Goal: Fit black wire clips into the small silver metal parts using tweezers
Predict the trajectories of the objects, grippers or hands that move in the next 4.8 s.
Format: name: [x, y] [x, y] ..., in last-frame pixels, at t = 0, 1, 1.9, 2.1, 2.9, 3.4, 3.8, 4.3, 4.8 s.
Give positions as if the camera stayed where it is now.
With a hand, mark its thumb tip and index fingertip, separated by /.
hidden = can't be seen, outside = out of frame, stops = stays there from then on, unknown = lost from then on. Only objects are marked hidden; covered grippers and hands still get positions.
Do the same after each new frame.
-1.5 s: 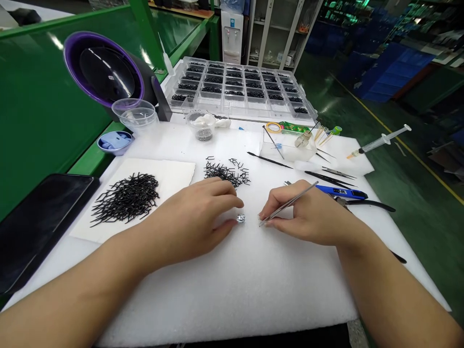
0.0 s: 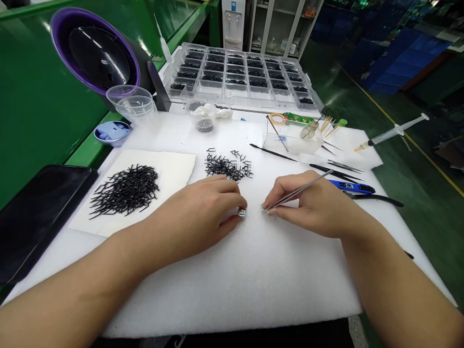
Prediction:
metal tweezers: [297, 191] [265, 263] [268, 261] [299, 218] [305, 216] [306, 214] [306, 220] [305, 231] [310, 177]
small silver metal part: [242, 213] [227, 191] [223, 190] [228, 199] [230, 201] [231, 200] [233, 196] [238, 195] [236, 204]
left hand: [239, 214]/[244, 215] [219, 197]/[224, 193] [219, 196]/[227, 194] [223, 203]/[229, 204] [228, 204]/[234, 206] [230, 204]/[235, 205] [233, 200]/[240, 204] [238, 198]/[244, 193] [237, 208]/[244, 202]
right hand: [272, 212]/[268, 213] [226, 268]/[215, 276] [228, 262]/[217, 271] [252, 217]/[245, 213] [248, 209]/[240, 206] [248, 209]/[244, 205] [249, 205]/[242, 203] [249, 205]/[243, 204] [271, 197]/[270, 195]

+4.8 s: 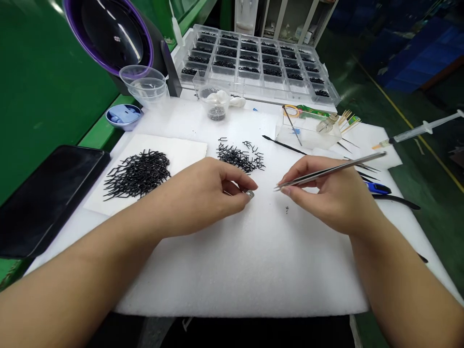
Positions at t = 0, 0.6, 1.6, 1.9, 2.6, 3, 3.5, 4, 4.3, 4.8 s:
metal tweezers: [330, 171] [312, 184] [312, 184] [311, 183] [310, 182] [312, 182] [311, 182] [310, 184] [317, 185] [325, 194]
small silver metal part: [249, 194] [248, 202] [248, 203] [249, 202] [249, 204] [250, 203] [250, 203] [251, 202] stops
left hand: [251, 198]/[257, 193] [250, 207]/[255, 202] [250, 209]/[253, 204] [251, 209]/[252, 204] [250, 209]/[253, 205] [254, 209]/[253, 206] stops
right hand: [285, 189]/[285, 187] [285, 201]/[278, 203] [282, 201]/[278, 202] [282, 201]/[278, 202] [280, 199]/[277, 199] [281, 198]/[278, 198] [281, 199]/[277, 199] [281, 199]/[277, 201] [281, 199]/[277, 201] [271, 202]/[270, 207]

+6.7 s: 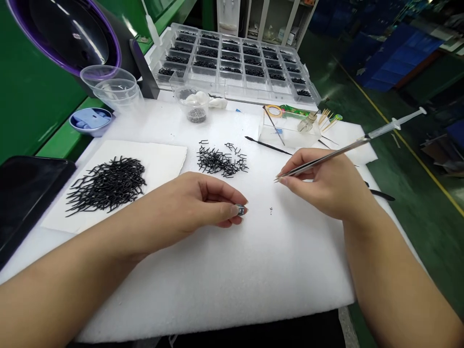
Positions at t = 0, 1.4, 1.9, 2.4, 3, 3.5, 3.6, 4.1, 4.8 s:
metal tweezers: [322, 159] [300, 181] [301, 180] [316, 196] [309, 194] [309, 198] [309, 198] [313, 197] [288, 161]
left hand: [244, 209]/[247, 206] [252, 219]/[246, 217] [255, 221]/[248, 217] [255, 217]/[247, 216] [255, 216]/[246, 218] [252, 216]/[248, 215] [251, 217]/[251, 212] [249, 201]/[250, 211] [248, 202]/[248, 208]
right hand: [284, 180]/[284, 180] [282, 204]/[277, 208] [281, 204]/[277, 207] [266, 208]/[264, 215] [264, 209]/[259, 214] [264, 207]/[258, 208] [264, 206]/[258, 205] [262, 204]/[260, 207] [259, 170]/[259, 169]

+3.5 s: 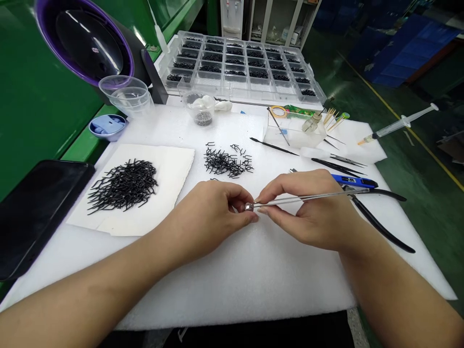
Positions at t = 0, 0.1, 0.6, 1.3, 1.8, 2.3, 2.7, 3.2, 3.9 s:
metal tweezers: [313, 197] [314, 197] [317, 196] [293, 161] [288, 161] [287, 161] [294, 161] [309, 181] [310, 202]
small silver metal part: [249, 207] [250, 206] [250, 204] [249, 206] [249, 204] [249, 204] [245, 200] [243, 196] [243, 196]
left hand: [258, 215]/[254, 214] [256, 216]/[256, 211] [254, 200]/[255, 210] [253, 201]/[253, 207] [256, 208]/[256, 206] [259, 211]/[255, 205] [254, 206]/[251, 201] [252, 204]/[246, 199] [251, 202]/[251, 199]
right hand: [269, 206]/[263, 207] [269, 205]/[263, 204] [267, 203]/[265, 205] [264, 170]/[263, 169] [265, 171]/[261, 171] [264, 171]/[260, 170] [266, 172]/[264, 172] [259, 196]/[258, 197] [260, 201]/[254, 201]

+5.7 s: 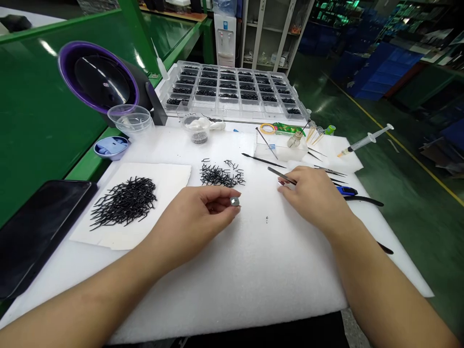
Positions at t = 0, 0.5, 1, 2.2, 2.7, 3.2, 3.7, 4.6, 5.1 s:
metal tweezers: [289, 180] [291, 198] [284, 202] [290, 201] [284, 209] [301, 186] [298, 174] [279, 181] [265, 186]
small silver metal part: [235, 201] [238, 199] [237, 201] [238, 200] [238, 200] [236, 198] [220, 184] [203, 178] [230, 205]
small silver metal part: [283, 183] [243, 196] [239, 198] [244, 193] [241, 198] [261, 180] hidden hidden hidden
left hand: [242, 208]/[240, 198] [242, 207]/[250, 197] [242, 207]/[252, 195] [243, 208]/[252, 198] [243, 206]/[252, 196] [243, 204]/[244, 196] [228, 190]/[225, 181] [217, 184]/[216, 178] [238, 210]/[242, 200]
right hand: [283, 185]/[280, 188] [248, 202]/[242, 193] [247, 203]/[235, 193] [249, 200]/[242, 187] [248, 204]/[238, 192] [265, 187]/[262, 178] [278, 182]/[279, 175] [237, 186]/[236, 193] [246, 192]/[239, 194]

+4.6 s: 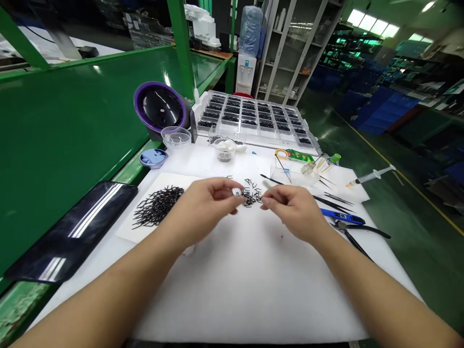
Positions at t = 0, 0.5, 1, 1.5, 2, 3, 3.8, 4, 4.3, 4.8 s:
metal tweezers: [298, 202] [288, 205] [282, 202] [280, 204] [287, 207] [283, 223] [274, 229] [273, 229] [274, 217] [272, 218]
small silver metal part: [237, 192] [257, 219] [258, 222] [258, 225] [256, 220] [260, 225] [258, 229] stops
black wire clip: [260, 202] [265, 210] [265, 211] [265, 215] [275, 214] [265, 225] [261, 227] [260, 227] [259, 228] [257, 230]
left hand: [250, 199]/[245, 194] [264, 224]/[266, 216] [263, 227]/[269, 223] [261, 230]/[267, 225] [260, 225]/[262, 220] [256, 225]/[266, 225] [249, 226]/[255, 230] [245, 226]/[251, 235] [245, 227]/[254, 228] [244, 228]/[254, 230]
right hand: [261, 203]/[259, 209] [270, 209]/[264, 210] [266, 210]/[260, 206] [269, 215]/[262, 219] [280, 214]/[277, 222] [274, 233]/[276, 239] [269, 236]/[268, 243] [267, 236]/[265, 241] [263, 229]/[259, 238] [263, 229]/[257, 238]

